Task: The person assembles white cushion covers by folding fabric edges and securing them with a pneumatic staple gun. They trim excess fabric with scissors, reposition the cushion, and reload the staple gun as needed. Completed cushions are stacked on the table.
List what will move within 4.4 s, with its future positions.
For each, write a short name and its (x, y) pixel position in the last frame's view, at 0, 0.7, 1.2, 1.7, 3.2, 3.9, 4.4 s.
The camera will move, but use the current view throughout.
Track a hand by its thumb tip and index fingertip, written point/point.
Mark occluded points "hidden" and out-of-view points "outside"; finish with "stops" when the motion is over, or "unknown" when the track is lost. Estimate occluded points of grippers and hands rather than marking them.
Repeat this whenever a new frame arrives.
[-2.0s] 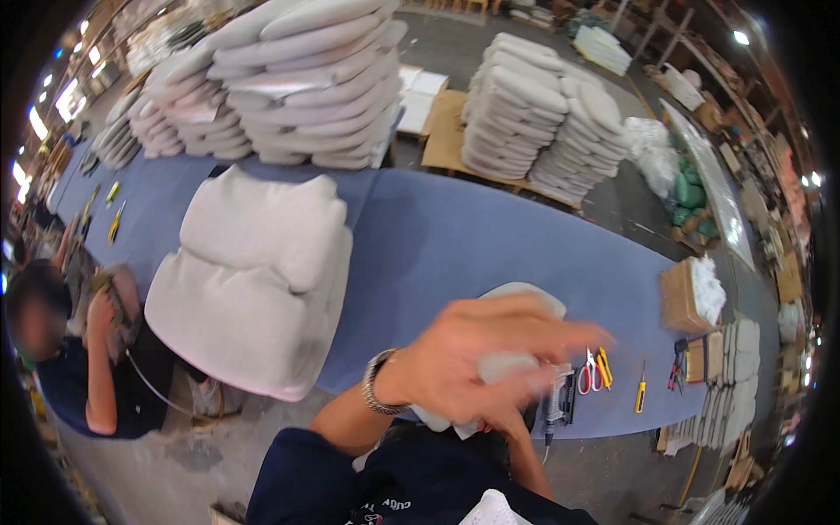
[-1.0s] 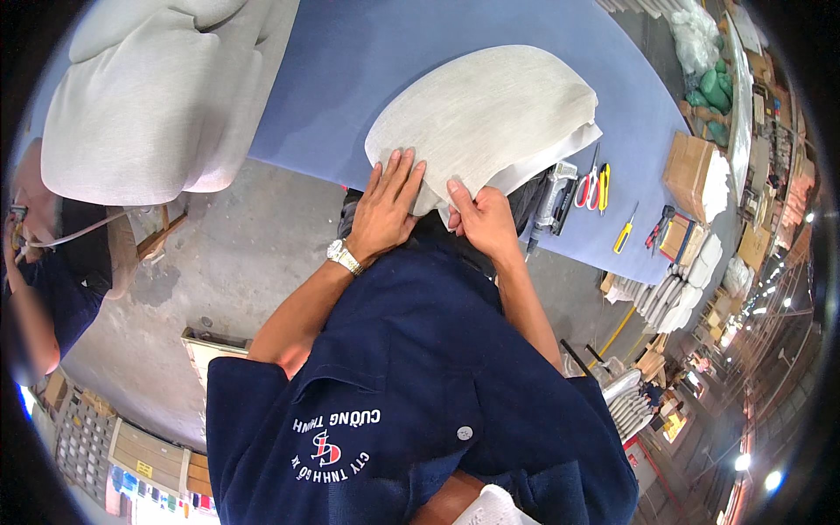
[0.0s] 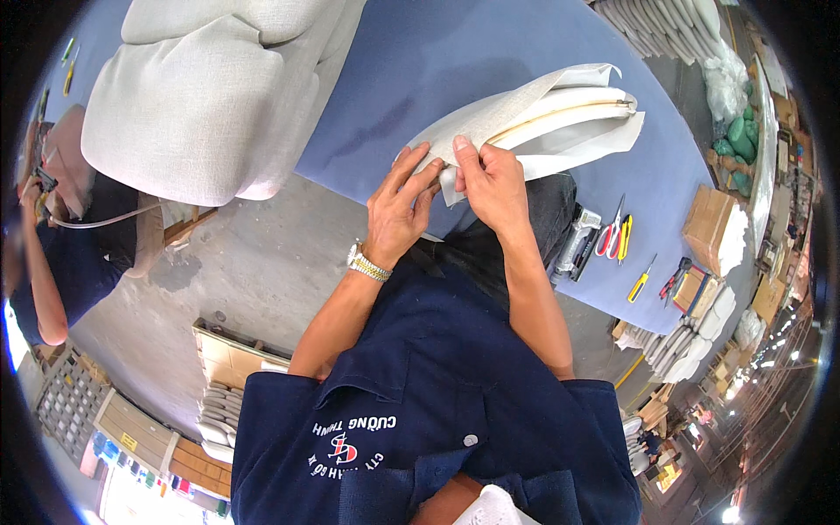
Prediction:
light grey fabric-covered cushion: (525, 125) (525, 120) (522, 118) (482, 67) (522, 109) (524, 123) (517, 125)
silver pneumatic staple gun: (577, 245) (577, 245) (577, 245) (577, 245) (577, 245) (583, 232) (611, 248)
left hand: (431, 185)/(439, 161) (428, 184)/(427, 146) (422, 180)/(423, 141) (395, 169)/(385, 141) (430, 177)/(414, 145) (452, 184)/(428, 147) (461, 187)/(434, 148)
right hand: (459, 138)/(462, 180) (454, 142)/(449, 175) (452, 145)/(450, 176) (408, 137)/(406, 151) (440, 177)/(428, 177) (566, 237)/(592, 232) (588, 253)/(599, 244)

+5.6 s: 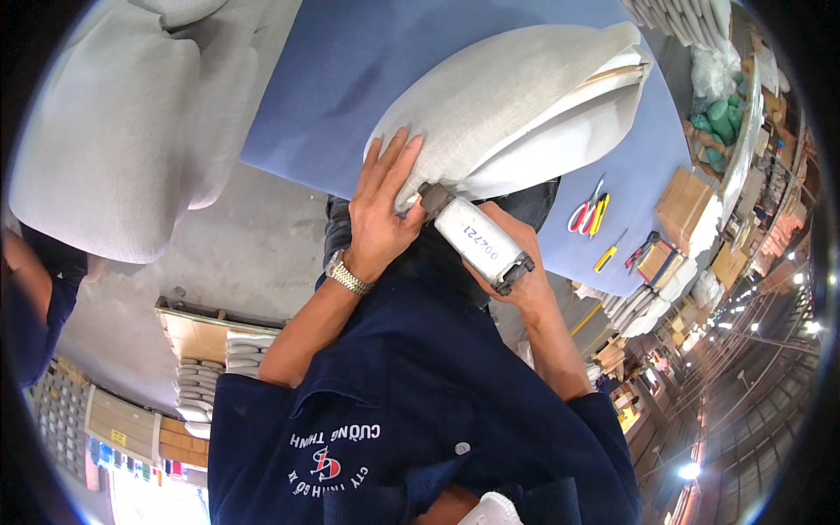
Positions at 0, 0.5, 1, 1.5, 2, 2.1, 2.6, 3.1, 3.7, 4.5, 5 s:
light grey fabric-covered cushion: (509, 112) (508, 115) (508, 100) (507, 97) (515, 109) (508, 115) (514, 122) (464, 194) (502, 192) (503, 192) (490, 188)
silver pneumatic staple gun: (475, 239) (463, 253) (525, 249) (543, 205) stops
left hand: (425, 196)/(419, 139) (412, 202)/(419, 141) (414, 184)/(408, 125) (417, 193)/(413, 138) (427, 205)/(433, 154) (427, 211)/(440, 162) (423, 216)/(442, 167) (341, 305)/(343, 241) (552, 134)/(548, 120) (547, 182)/(554, 126) (540, 183)/(545, 121)
right hand: (461, 253)/(466, 221) (448, 266)/(453, 222) (503, 260)/(517, 231) (558, 174)/(578, 166) (607, 89)/(607, 84) (610, 86)/(605, 87) (610, 98)/(603, 102) (572, 166)/(564, 180) (554, 178)/(551, 192) (559, 191)/(542, 203) (546, 185)/(530, 189)

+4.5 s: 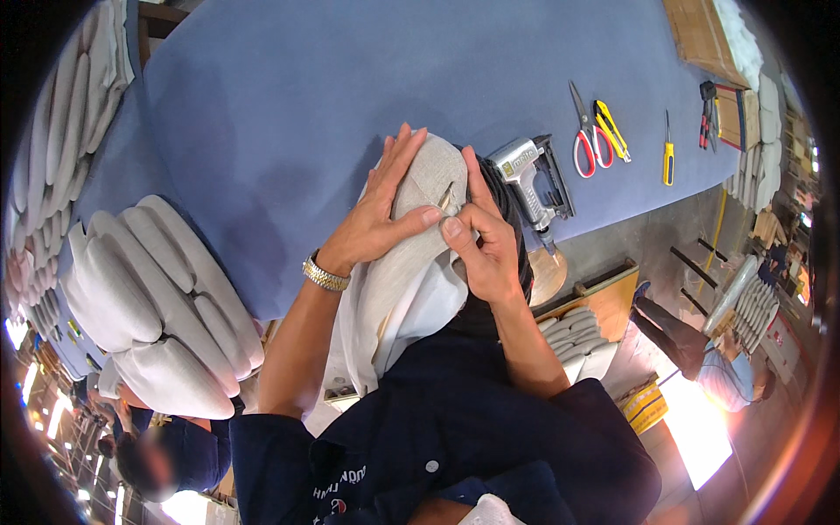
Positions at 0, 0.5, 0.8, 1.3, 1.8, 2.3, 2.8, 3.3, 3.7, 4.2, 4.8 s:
light grey fabric-covered cushion: (404, 260) (401, 258) (398, 258) (404, 262) (406, 261) (403, 261) (399, 252) (398, 241) (389, 253) (404, 254) (407, 258)
silver pneumatic staple gun: (532, 181) (532, 181) (532, 181) (530, 170) (566, 171) (506, 223) (505, 235) (505, 233) (499, 239) (506, 236) (508, 240)
left hand: (438, 215)/(418, 133) (442, 215)/(409, 138) (446, 215)/(399, 147) (439, 209)/(402, 143) (444, 203)/(405, 141) (436, 215)/(406, 146) (436, 218)/(403, 146) (443, 218)/(406, 140) (371, 144)/(385, 120) (409, 142)/(412, 116) (461, 55)/(471, 62)
right hand: (445, 223)/(452, 238) (450, 210)/(446, 222) (451, 203)/(441, 214) (517, 193)/(533, 173) (549, 189)/(555, 171) (500, 256)/(504, 214) (495, 256)/(499, 220) (486, 249)/(491, 216) (482, 253)/(489, 223) (485, 249)/(492, 223) (487, 252)/(495, 221)

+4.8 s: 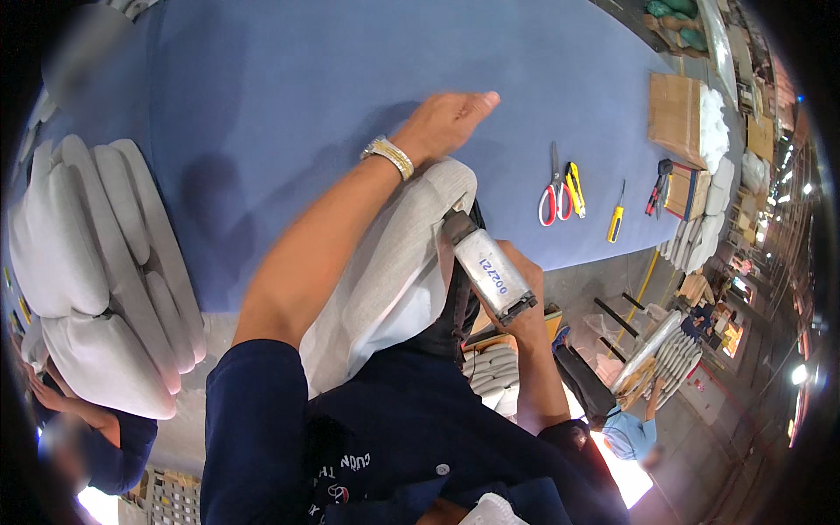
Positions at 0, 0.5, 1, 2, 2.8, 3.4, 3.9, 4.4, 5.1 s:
light grey fabric-covered cushion: (391, 269) (384, 271) (369, 269) (375, 279) (378, 247) (369, 261) (379, 249) (390, 235) (395, 249)
silver pneumatic staple gun: (488, 268) (494, 260) (489, 286) (509, 210) (509, 210) (509, 210) (509, 210) (507, 191) (507, 243)
left hand: (488, 99)/(486, 105) (417, 197)/(413, 144) (430, 257)/(404, 178) (396, 302)/(400, 231) (410, 170)/(415, 134) (448, 189)/(426, 131) (444, 214)/(428, 157) (453, 202)/(432, 150) (446, 210)/(430, 153)
right hand: (468, 276)/(481, 249) (477, 274)/(490, 248) (471, 302)/(483, 281) (501, 256)/(490, 247) (439, 159)/(419, 182) (462, 174)/(431, 194) (479, 208)/(469, 225) (489, 207)/(514, 188) (493, 267)/(504, 237)

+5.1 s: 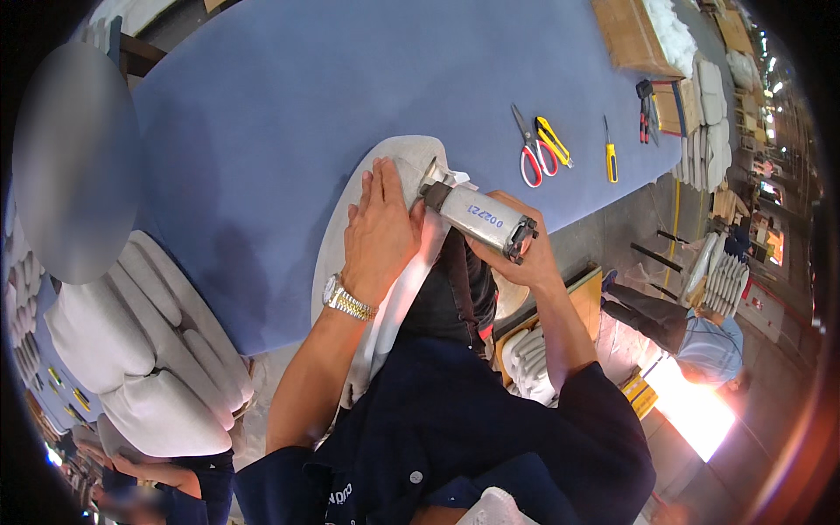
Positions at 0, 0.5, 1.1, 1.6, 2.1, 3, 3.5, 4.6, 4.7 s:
silver pneumatic staple gun: (479, 218) (477, 214) (469, 226) (465, 215) (465, 218) (465, 237) (469, 245) (445, 206) (452, 204)
left hand: (416, 207)/(383, 162) (424, 215)/(389, 164) (418, 217)/(387, 159) (372, 177)/(369, 149) (409, 219)/(386, 167) (407, 230)/(377, 172) (409, 236)/(377, 174) (372, 205)/(347, 147) (346, 186)/(344, 153)
right hand: (470, 245)/(472, 213) (468, 233)/(464, 211) (462, 245)/(458, 216) (456, 239)/(454, 204) (457, 239)/(452, 210) (461, 258)/(456, 225) (455, 264)/(453, 233) (437, 235)/(434, 199) (442, 235)/(441, 204)

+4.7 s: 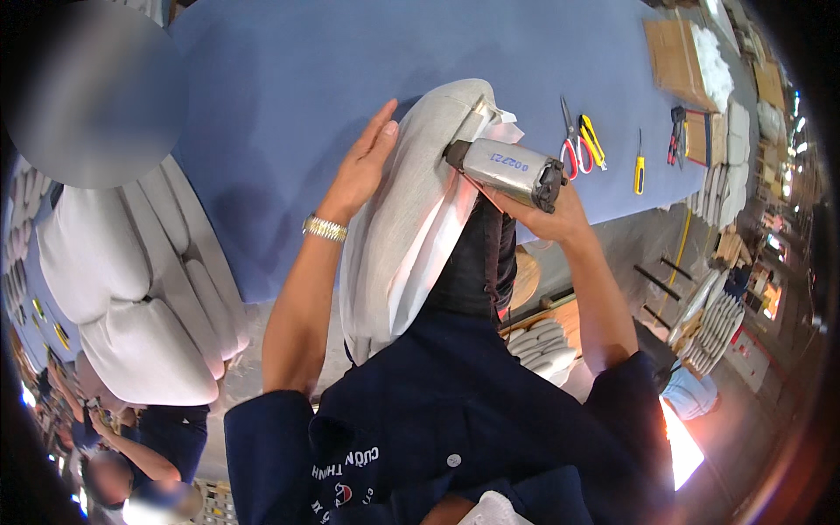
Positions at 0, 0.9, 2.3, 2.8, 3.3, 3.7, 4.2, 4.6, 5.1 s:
silver pneumatic staple gun: (505, 171) (502, 192) (502, 207) (498, 196) (495, 198) (493, 210) (491, 211) (495, 227) (493, 224)
left hand: (406, 129)/(403, 103) (435, 183)/(406, 129) (442, 195)/(407, 132) (426, 177)/(411, 120) (440, 203)/(400, 149) (433, 205)/(393, 152) (432, 205)/(396, 151) (437, 219)/(401, 159) (433, 210)/(395, 151)
right hand: (493, 197)/(496, 168) (491, 212)/(491, 184) (490, 228)/(487, 203) (481, 220)/(481, 194) (475, 220)/(477, 195) (480, 232)/(482, 206) (477, 235)/(479, 209) (479, 244)/(477, 222) (482, 243)/(476, 220)

